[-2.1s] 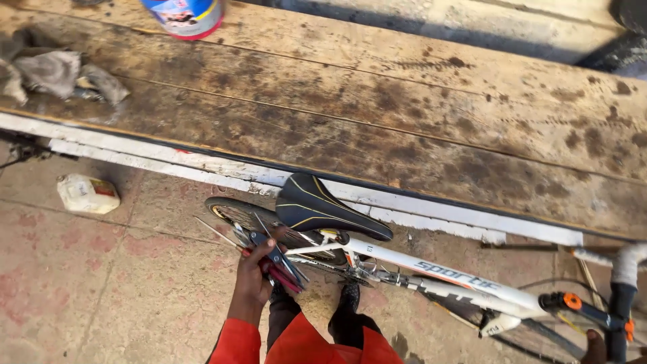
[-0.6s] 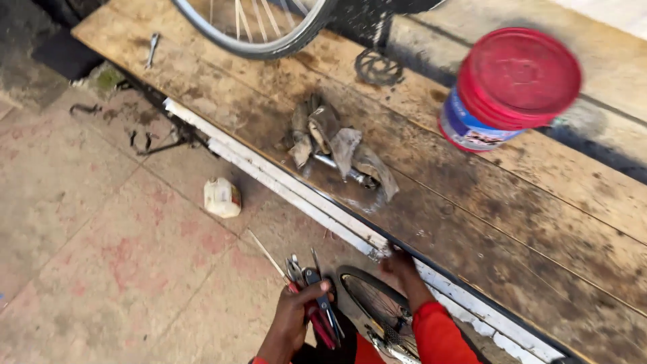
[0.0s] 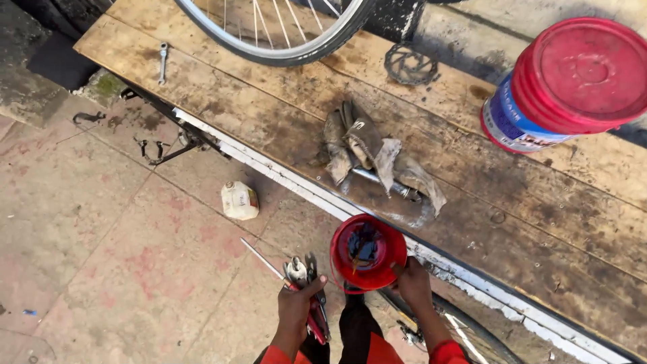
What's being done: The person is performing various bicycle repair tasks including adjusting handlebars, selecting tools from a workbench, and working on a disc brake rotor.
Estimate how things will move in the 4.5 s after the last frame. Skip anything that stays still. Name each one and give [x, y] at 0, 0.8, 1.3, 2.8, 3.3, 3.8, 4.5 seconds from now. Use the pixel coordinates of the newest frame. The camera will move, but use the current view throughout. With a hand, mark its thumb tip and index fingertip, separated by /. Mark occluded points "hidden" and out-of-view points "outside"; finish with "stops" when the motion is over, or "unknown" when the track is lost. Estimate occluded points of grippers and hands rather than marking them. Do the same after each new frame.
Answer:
bunch of hand tools (pliers, screwdriver, spanner): [305, 293] [276, 296] [270, 295] [247, 309] [184, 342] outside outside
small open red bucket with brush: [367, 252] [318, 256] [304, 249] [274, 259] [201, 285] [58, 347] outside
red lidded bucket with blue label: [566, 86] [566, 86] [566, 86] [567, 91] hidden hidden [163, 168]
dirty rag with metal socket wrench: [376, 160] [376, 160] [363, 151] [581, 159] hidden hidden [212, 155]
left hand: [326, 276]/[316, 282] [297, 275]/[287, 285] [287, 273]/[275, 287] [263, 285]/[258, 306] [201, 314]/[203, 334] outside outside
right hand: [394, 265]/[395, 268] [371, 232]/[389, 223] [364, 180]/[365, 140] [613, 102]/[618, 95] unknown

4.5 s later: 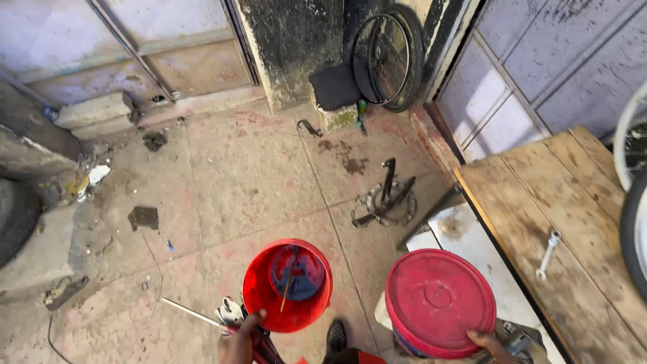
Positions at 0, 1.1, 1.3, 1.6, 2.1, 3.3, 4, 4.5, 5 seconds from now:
bunch of hand tools (pliers, screwdriver, spanner): [241, 326] [332, 60] [355, 47] [379, 38] [403, 39] [433, 160] [415, 142] stops
small open red bucket with brush: [287, 285] [370, 61] [391, 52] [412, 47] [424, 54] [442, 176] stops
red lidded bucket with blue label: [438, 303] [420, 102] [433, 89] [455, 73] [447, 89] [460, 200] stops
dirty rag with metal socket wrench: [511, 346] [410, 141] [415, 124] [427, 105] [409, 107] [430, 204] [401, 187] [400, 155] [408, 157]
left hand: [264, 306]/[254, 327] [350, 54]/[339, 51] [375, 44]/[363, 39] [398, 31]/[392, 38] [415, 43]/[409, 35] [439, 163]/[435, 158] [419, 146]/[418, 142] [409, 139]/[414, 136] [405, 131]/[412, 134]
right hand: [469, 348]/[467, 328] [420, 114]/[431, 120] [432, 103]/[440, 107] [443, 86]/[448, 89] [431, 96]/[433, 102] [447, 198]/[445, 203] [416, 178]/[412, 184] [414, 147]/[409, 150] [410, 138]/[407, 140]

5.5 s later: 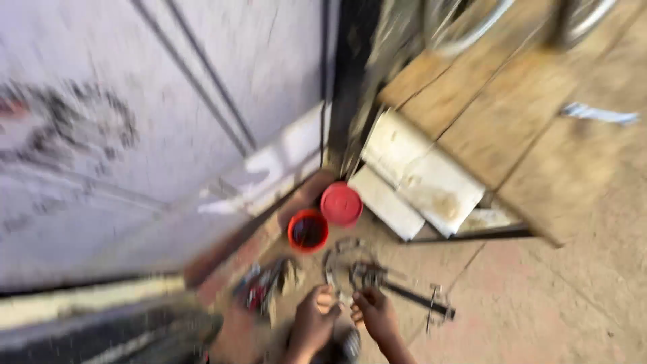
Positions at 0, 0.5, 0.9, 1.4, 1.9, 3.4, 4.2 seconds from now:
left hand: [339, 300]/[332, 285] [541, 174]/[500, 154] outside outside outside outside outside
right hand: [356, 290]/[355, 294] [529, 182]/[514, 179] outside outside outside outside outside

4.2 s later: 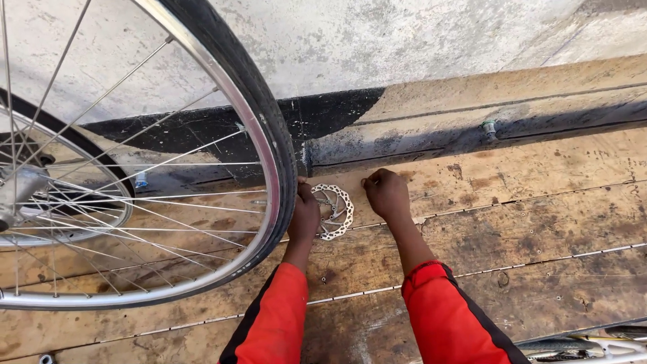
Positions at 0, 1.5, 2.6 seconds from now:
disc brake rotor: [330, 211] [333, 240] [327, 268]
left hand: [306, 187]/[308, 180] [313, 219]/[316, 224] [279, 279]/[288, 277]
right hand: [371, 182]/[370, 184] [342, 207]/[347, 208] [318, 263]/[336, 247]

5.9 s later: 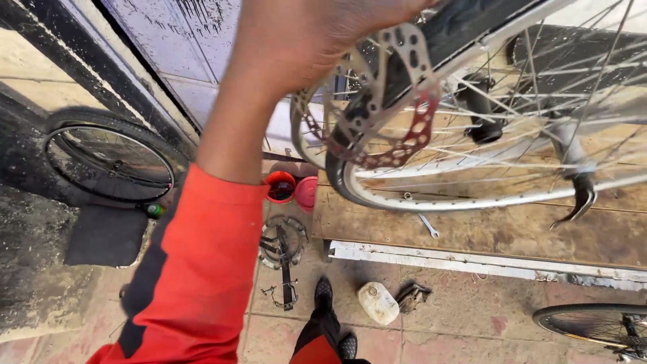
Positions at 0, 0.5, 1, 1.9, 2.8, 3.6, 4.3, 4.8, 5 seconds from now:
disc brake rotor: hidden [91, 313] outside [283, 344] [303, 319] [320, 308] [324, 308] [298, 291] [278, 288]
silver ratchet spanner: [425, 220] [425, 220] [425, 220] [425, 220] [425, 220] [425, 220] [425, 220] [332, 282] [310, 276]
bicycle wheel with tire: hidden hidden outside outside [378, 288] [356, 279] stops
bare silver bicycle wheel without tire: hidden [406, 208] [333, 363] [369, 337] [351, 286] [336, 282] [337, 276] stops

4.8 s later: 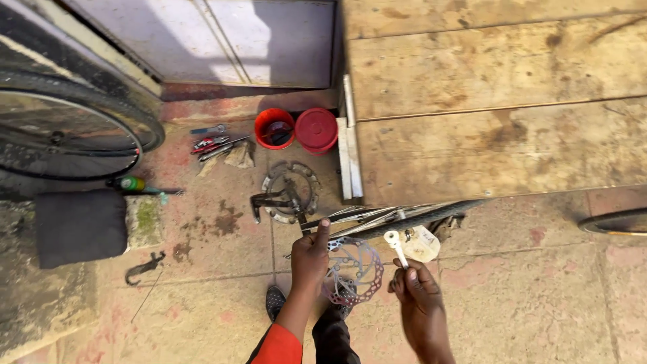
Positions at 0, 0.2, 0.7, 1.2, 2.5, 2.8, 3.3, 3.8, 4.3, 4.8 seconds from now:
disc brake rotor: [352, 271] [324, 273] [215, 271] [194, 191] [207, 187] [194, 197] [220, 212] [244, 212] [229, 216] [235, 219]
silver ratchet spanner: [397, 250] [360, 246] [261, 245] [237, 177] [231, 185] [222, 192] [241, 211] [262, 223] [245, 228] [248, 229]
left hand: [327, 221]/[314, 257] [289, 226]/[279, 264] [172, 238]/[167, 275] [151, 171]/[152, 204] [189, 166]/[185, 183] [201, 163]/[199, 170] [233, 197]/[228, 205] [243, 191]/[244, 206] [232, 193]/[235, 200] [237, 211]/[236, 210]
right hand: [410, 272]/[396, 263] [362, 271]/[361, 275] [248, 260]/[251, 272] [231, 188]/[233, 205] [224, 194]/[221, 193] [216, 198]/[211, 198] [236, 215]/[230, 212] [257, 224]/[258, 220] [240, 227]/[241, 225] [244, 229]/[249, 226]

